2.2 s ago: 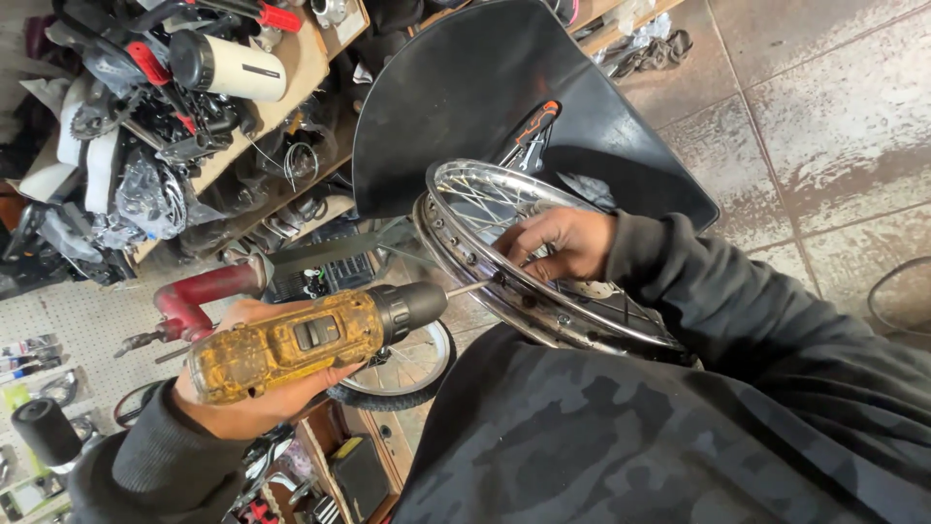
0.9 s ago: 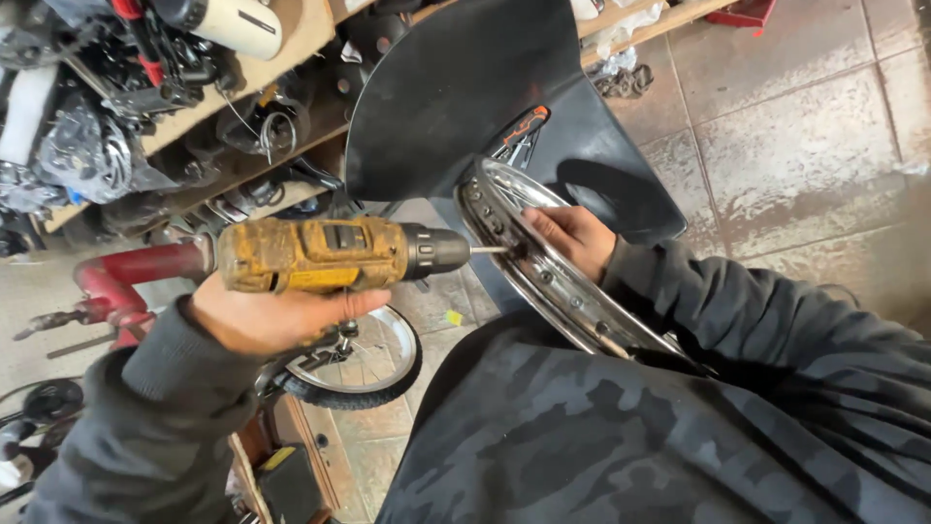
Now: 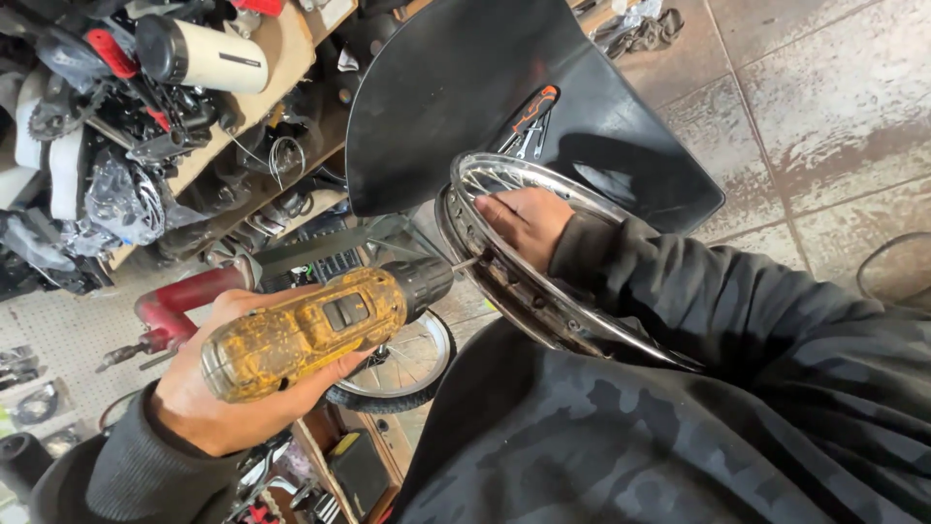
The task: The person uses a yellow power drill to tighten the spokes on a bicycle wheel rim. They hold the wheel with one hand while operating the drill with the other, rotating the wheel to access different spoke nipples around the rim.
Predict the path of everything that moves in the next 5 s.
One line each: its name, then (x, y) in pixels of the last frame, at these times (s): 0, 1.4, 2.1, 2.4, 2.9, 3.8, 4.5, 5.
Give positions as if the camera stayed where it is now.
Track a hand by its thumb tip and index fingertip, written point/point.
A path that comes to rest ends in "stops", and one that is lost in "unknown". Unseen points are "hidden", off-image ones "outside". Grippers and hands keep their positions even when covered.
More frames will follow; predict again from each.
yellow power drill: (332, 323) (308, 371) (346, 383) (354, 403) (366, 408) (337, 438) (487, 278) (533, 245)
chrome spoked wheel rim: (553, 268) (555, 267) (556, 264) (556, 263) (557, 264) (542, 254) (541, 262) (553, 247)
left hand: (352, 360)/(362, 320) (347, 386)/(336, 331) (362, 413)/(367, 349) (355, 434)/(362, 349) (352, 422)/(368, 348) (358, 466)/(355, 401) (488, 306)/(466, 269) (522, 256)/(514, 236)
right hand: (483, 204)/(507, 228) (489, 205)/(508, 232) (486, 203)/(504, 230) (483, 203)/(505, 233) (484, 207)/(501, 231) (478, 192)/(491, 217) (523, 248)/(521, 240) (566, 251)/(560, 253)

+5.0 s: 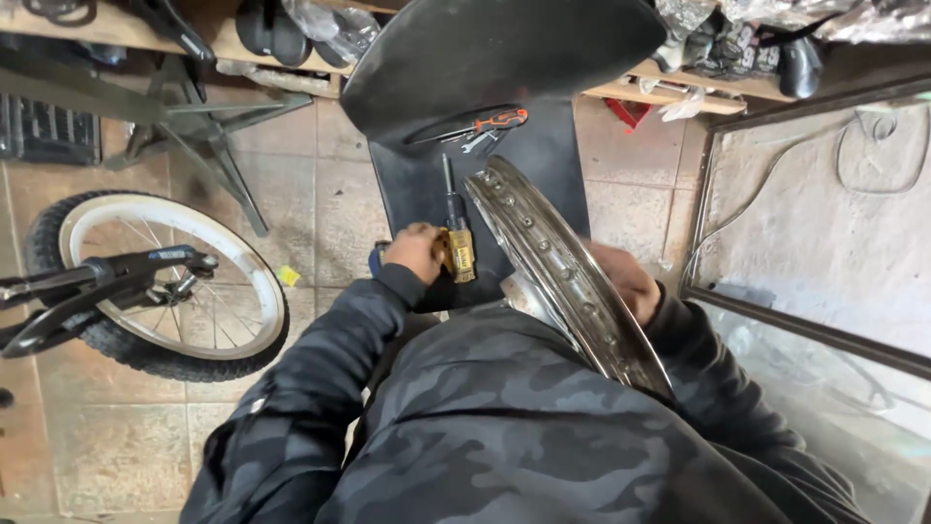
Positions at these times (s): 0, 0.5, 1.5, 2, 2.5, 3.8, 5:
yellow power drill: (454, 250) hidden hidden hidden (468, 268) stops
chrome spoked wheel rim: (564, 277) (569, 291) (568, 301) (571, 305) (571, 301) (554, 313) (566, 303)
left hand: (438, 255)/(436, 231) (548, 273)/(539, 253) (523, 255)/(527, 241) (547, 260)/(526, 250) (504, 163)/(498, 136) (498, 218)/(492, 201) (539, 229)/(528, 217)
right hand: (586, 287)/(562, 283) (565, 271)/(548, 240) (540, 273)/(531, 269) (529, 285)/(524, 278) (533, 241)/(538, 219) (497, 229)/(500, 205) (541, 231)/(534, 222)

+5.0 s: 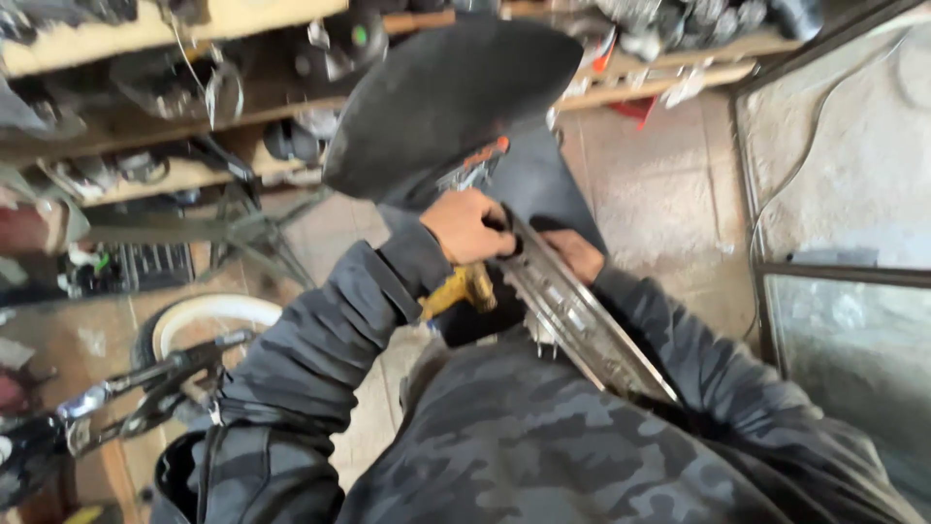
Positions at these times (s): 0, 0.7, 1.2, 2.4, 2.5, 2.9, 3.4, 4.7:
left hand: (513, 246)/(505, 238) (510, 242)/(485, 243) (483, 226)/(469, 219) (497, 237)/(489, 239) (496, 224)/(485, 234) (488, 230)/(481, 227) (476, 206)/(463, 214) (461, 221)/(461, 213)
right hand: (538, 249)/(531, 243) (512, 254)/(503, 255) (513, 256)/(508, 255) (512, 251)/(511, 229) (510, 253)/(510, 230) (516, 236)/(516, 227) (504, 243)/(501, 230) (532, 261)/(527, 230)

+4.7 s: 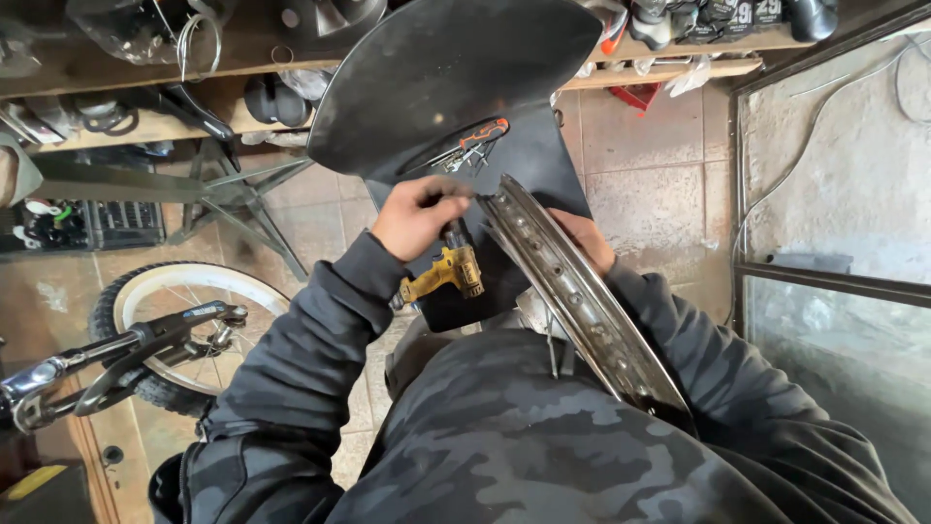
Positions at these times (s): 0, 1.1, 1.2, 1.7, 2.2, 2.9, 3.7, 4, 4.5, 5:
yellow power drill: (454, 268) (333, 248) (288, 253) (412, 271) (439, 271) (443, 255) (433, 242) (440, 240) (427, 224) (432, 209)
chrome spoked wheel rim: (579, 297) (555, 287) (559, 293) (577, 304) (582, 307) (588, 307) (571, 311) (570, 310) (562, 312) (574, 318)
left hand: (463, 211)/(464, 201) (366, 297)/(368, 262) (334, 305)/(338, 251) (389, 326)/(404, 283) (405, 328)/(423, 301) (424, 314)/(438, 274) (419, 300)/(439, 260) (417, 303)/(445, 253) (404, 293)/(429, 241) (399, 262)/(440, 222)
right hand: (533, 256)/(530, 222) (577, 294)/(558, 283) (569, 294)/(551, 286) (568, 308)/(556, 301) (571, 310)/(558, 306) (582, 312)/(562, 310) (549, 294)/(523, 272) (542, 291)/(515, 274) (536, 295)/(516, 279) (540, 304)/(524, 300)

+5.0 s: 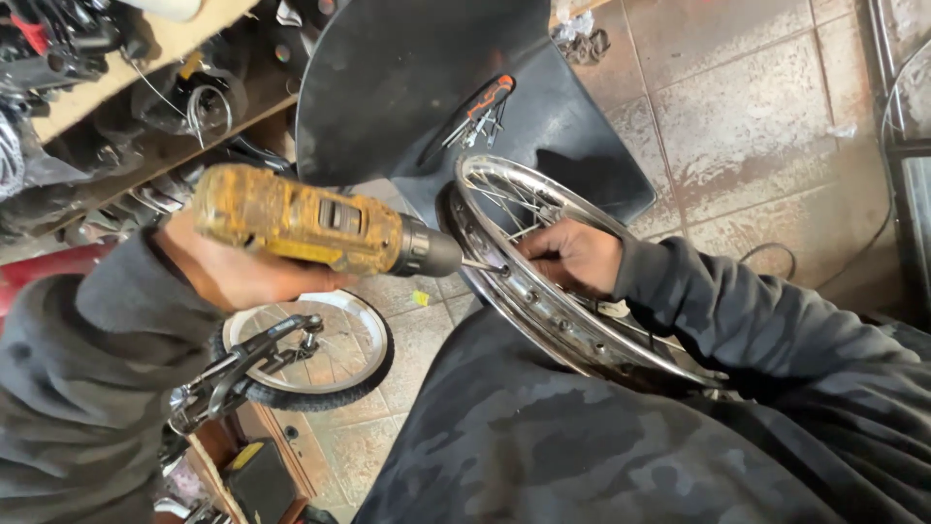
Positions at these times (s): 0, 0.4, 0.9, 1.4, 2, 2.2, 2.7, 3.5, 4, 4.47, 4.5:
yellow power drill: (326, 229) (326, 230) (314, 231) (314, 237) (287, 247) (297, 250) (322, 264) (294, 274) (295, 270) (274, 274) (269, 277)
left hand: (331, 280)/(363, 231) (339, 283)/(358, 231) (331, 287)/(352, 239) (330, 292)/(351, 240) (322, 300)/(324, 245) (333, 304)/(331, 245) (335, 315)/(337, 268) (331, 312)/(332, 288) (328, 310)/(329, 287) (317, 319)/(311, 279) (316, 318)/(309, 274)
right hand: (527, 274)/(513, 272) (546, 282)/(508, 265) (532, 285)/(512, 269) (525, 280)/(510, 268) (527, 271)/(499, 236) (524, 272)/(496, 238) (524, 260)/(499, 224) (520, 264)/(495, 244) (521, 258)/(505, 256) (522, 229)/(503, 229) (525, 237)/(500, 232)

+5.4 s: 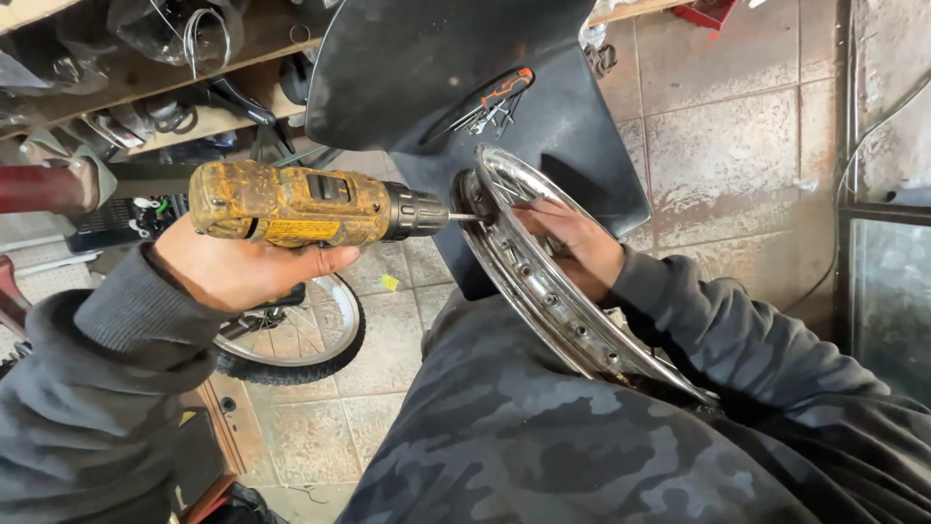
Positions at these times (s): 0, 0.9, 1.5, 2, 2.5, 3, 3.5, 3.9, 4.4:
yellow power drill: (317, 207) (349, 192) (340, 164) (347, 156) (318, 163) (478, 226) (476, 253) stops
chrome spoked wheel rim: (567, 279) (573, 286) (581, 291) (576, 291) (583, 289) (592, 273) (591, 283) (588, 287) (580, 284)
left hand: (342, 260)/(358, 215) (350, 236)/(379, 199) (357, 222)/(381, 178) (354, 216)/(386, 177) (360, 214)/(365, 169) (465, 250)/(459, 215) (514, 202)/(507, 184) (518, 202)/(511, 184) (522, 221)/(511, 200)
right hand: (526, 264)/(505, 216) (535, 224)/(515, 213) (533, 263)/(518, 224) (531, 264)/(517, 226) (540, 255)/(523, 225) (556, 233)/(550, 212) (522, 233)/(523, 216) (522, 219)/(525, 210) (519, 211)/(511, 200)

